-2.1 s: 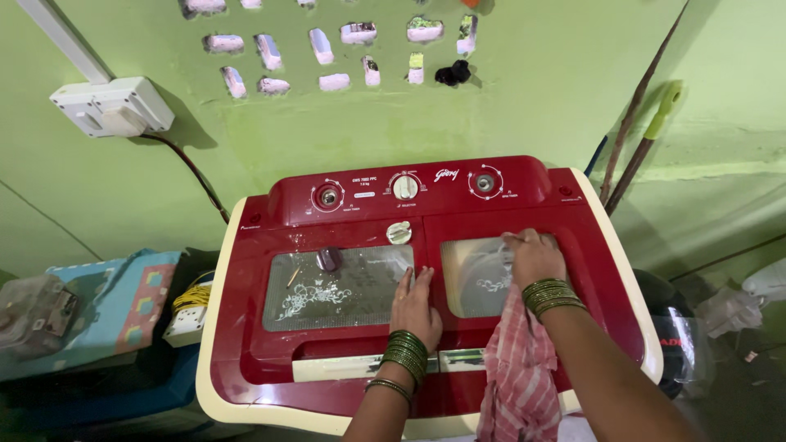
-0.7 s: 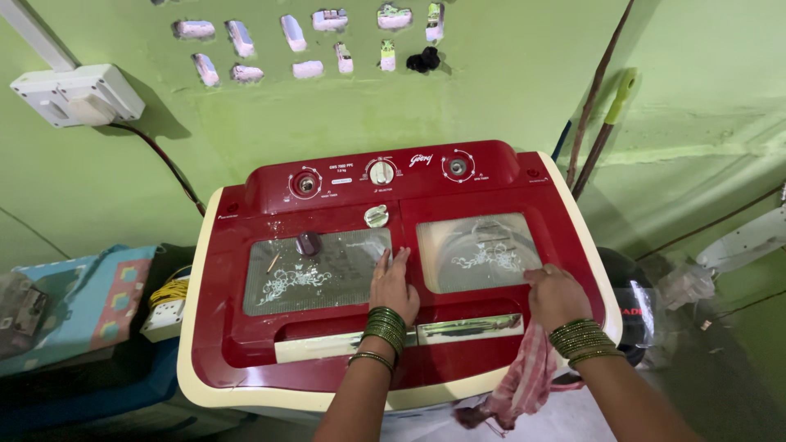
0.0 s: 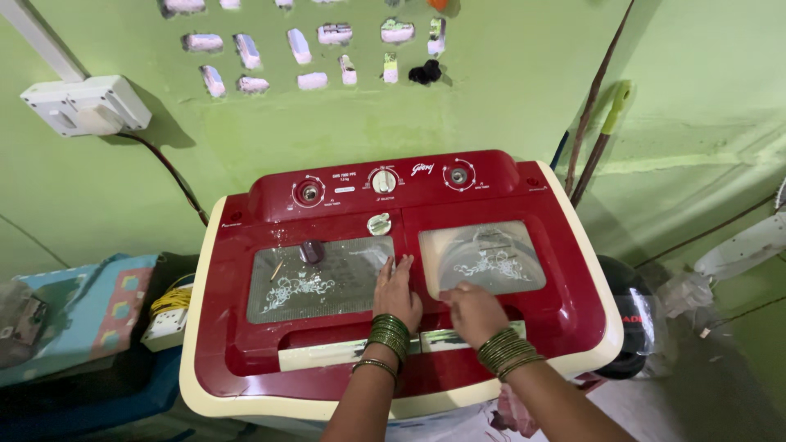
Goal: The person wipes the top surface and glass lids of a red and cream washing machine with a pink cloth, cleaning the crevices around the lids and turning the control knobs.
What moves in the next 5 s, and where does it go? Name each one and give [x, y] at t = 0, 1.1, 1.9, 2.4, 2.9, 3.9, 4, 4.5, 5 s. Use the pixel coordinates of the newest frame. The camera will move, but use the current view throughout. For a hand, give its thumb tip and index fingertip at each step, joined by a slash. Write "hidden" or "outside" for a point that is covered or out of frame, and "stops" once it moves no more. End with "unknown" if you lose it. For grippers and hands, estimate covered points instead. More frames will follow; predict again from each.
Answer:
pink checked cloth: [516, 408] [522, 337] [521, 299] [514, 301] [507, 334] [514, 362] [509, 363] [522, 316] [529, 374]
right hand: [459, 305]/[443, 298] [516, 219]/[513, 225] [442, 225]/[440, 221] [419, 234]/[413, 223] [419, 256]/[416, 248] [439, 306]/[441, 303] [432, 293]/[428, 289] [451, 310]/[435, 311] [492, 305]/[481, 310]

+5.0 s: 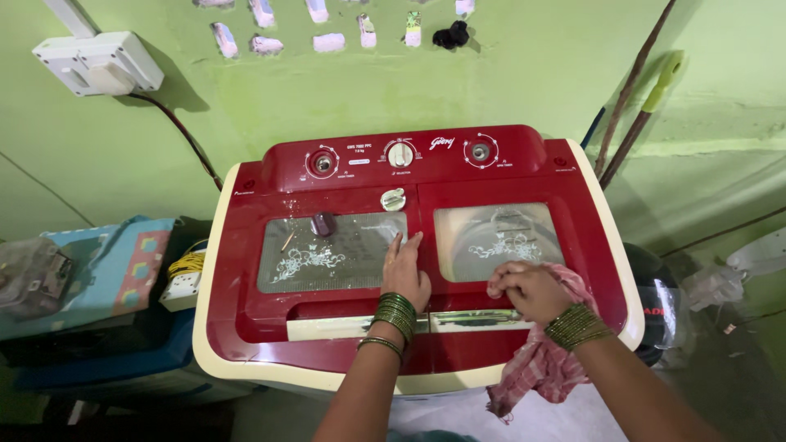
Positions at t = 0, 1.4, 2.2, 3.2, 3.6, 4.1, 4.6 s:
pink checked cloth: [540, 362] [586, 374] [584, 380] [592, 349] [590, 361] [585, 375] [579, 376]
right hand: [507, 289]/[495, 294] [582, 290]/[569, 287] [578, 268]/[562, 243] [525, 195]/[544, 175] [528, 190]/[562, 172] [548, 219]/[589, 199] [553, 272]/[589, 244]

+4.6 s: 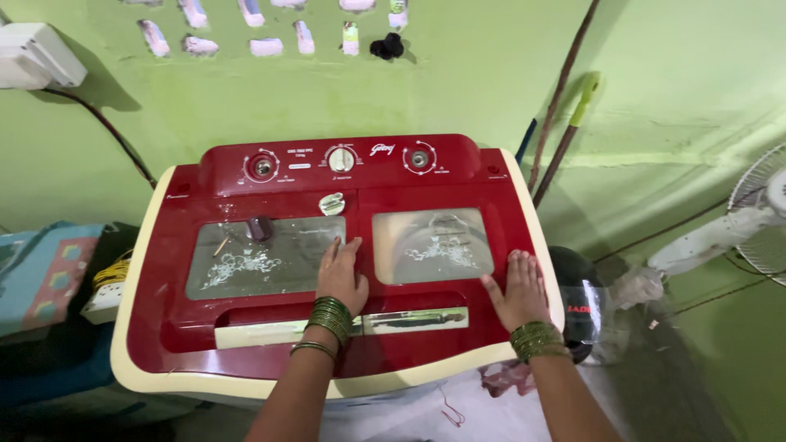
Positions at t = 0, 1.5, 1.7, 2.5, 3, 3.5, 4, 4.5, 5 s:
pink checked cloth: [508, 376] [560, 261] [560, 267] [561, 300] [519, 374] [543, 369] [557, 261] [557, 278] [561, 323]
left hand: [355, 276]/[356, 239] [391, 286]/[371, 259] stops
right hand: [485, 275]/[519, 249] [463, 199]/[475, 182] [468, 210]/[466, 197] [495, 287]/[494, 257] [502, 313]/[507, 276] [484, 245]/[493, 218] [469, 216]/[489, 192] [488, 238]/[515, 217] [494, 282]/[515, 256]

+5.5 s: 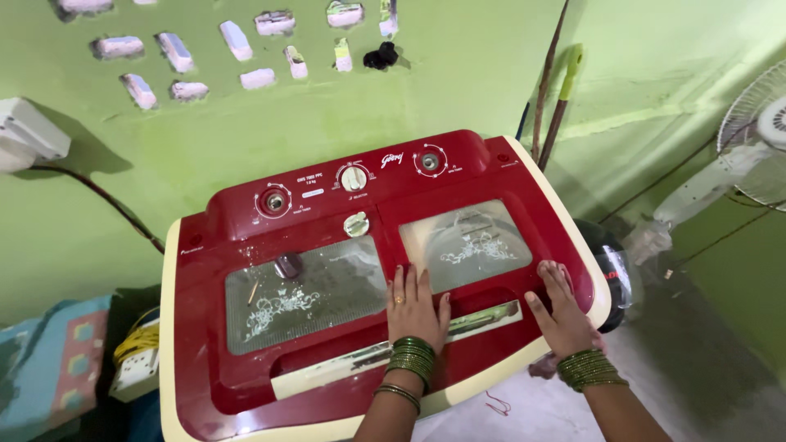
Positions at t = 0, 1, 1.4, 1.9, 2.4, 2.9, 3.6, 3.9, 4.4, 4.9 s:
pink checked cloth: [549, 362] [550, 369] [572, 356] [567, 367] [558, 334] [481, 356] [460, 399] [447, 410] [455, 403] [455, 400]
left hand: [444, 295]/[421, 269] [451, 296]/[427, 269] [445, 292]/[424, 267] [449, 293]/[426, 267] [449, 293]/[430, 266] [393, 343]/[382, 315] [378, 371]/[363, 341] [379, 376]/[367, 346] [438, 415]/[442, 401] [447, 396]/[447, 384]
right hand: [527, 294]/[544, 264] [539, 295]/[564, 259] [537, 289]/[572, 250] [541, 320]/[568, 278] [515, 351]/[546, 301] [439, 398]/[467, 336] [446, 367]/[435, 350] [461, 365]/[450, 341] [472, 356]/[461, 323] [479, 356]/[467, 321]

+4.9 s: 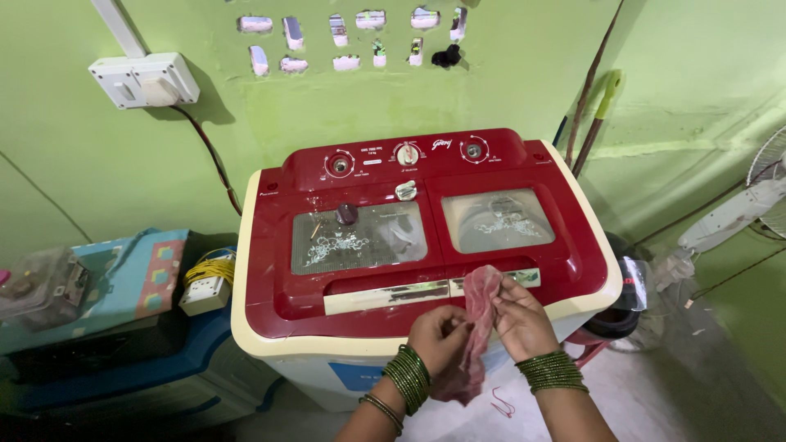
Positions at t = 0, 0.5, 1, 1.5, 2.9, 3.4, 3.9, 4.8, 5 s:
pink checked cloth: [473, 334] [464, 329] [457, 341] [464, 321] [463, 337] [406, 333] [443, 352] [364, 333] [342, 329]
left hand: [467, 327]/[468, 321] [456, 320]/[453, 316] [452, 313]/[452, 296] [462, 345]/[477, 333] [337, 351]/[319, 321] [298, 334]/[293, 329] [298, 332]/[296, 333] [265, 360]/[263, 361] [254, 372]/[254, 369]
right hand: [498, 301]/[491, 273] [485, 307]/[479, 288] [481, 321]/[471, 307] [475, 314]/[463, 312] [386, 347]/[408, 299] [330, 364]/[343, 308] [417, 337]/[435, 297] [300, 375]/[311, 314] [276, 378]/[282, 316]

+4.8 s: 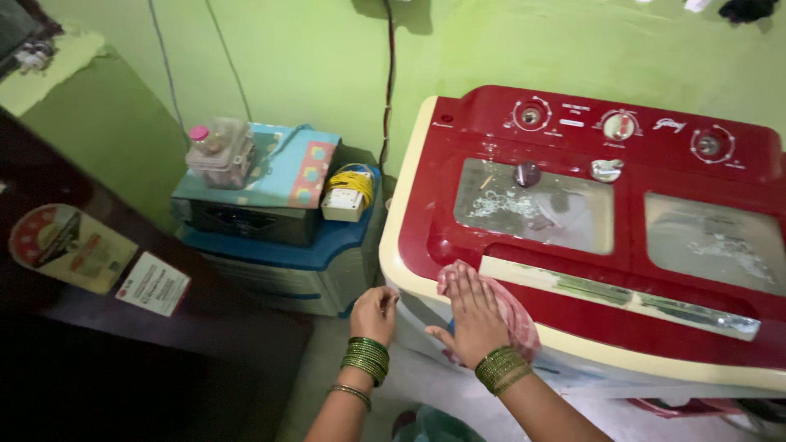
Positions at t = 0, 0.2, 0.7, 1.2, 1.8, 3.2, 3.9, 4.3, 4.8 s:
pink checked cloth: [510, 314] [485, 300] [455, 275] [491, 306] [588, 347] [693, 388] [706, 375] [763, 384] outside
left hand: [395, 296]/[392, 295] [381, 303]/[381, 300] [375, 320]/[374, 315] [405, 306]/[405, 297] [508, 327]/[513, 299] [559, 354]/[548, 297] [621, 370]/[618, 313] [631, 372]/[620, 315] [627, 371]/[617, 316]
right hand: [428, 326]/[456, 271] [404, 319]/[426, 261] [390, 295]/[393, 246] [438, 337]/[440, 285] [522, 352]/[550, 303] [588, 350]/[645, 325] [637, 360]/[690, 330] [709, 367]/[774, 350] [749, 348]/outside

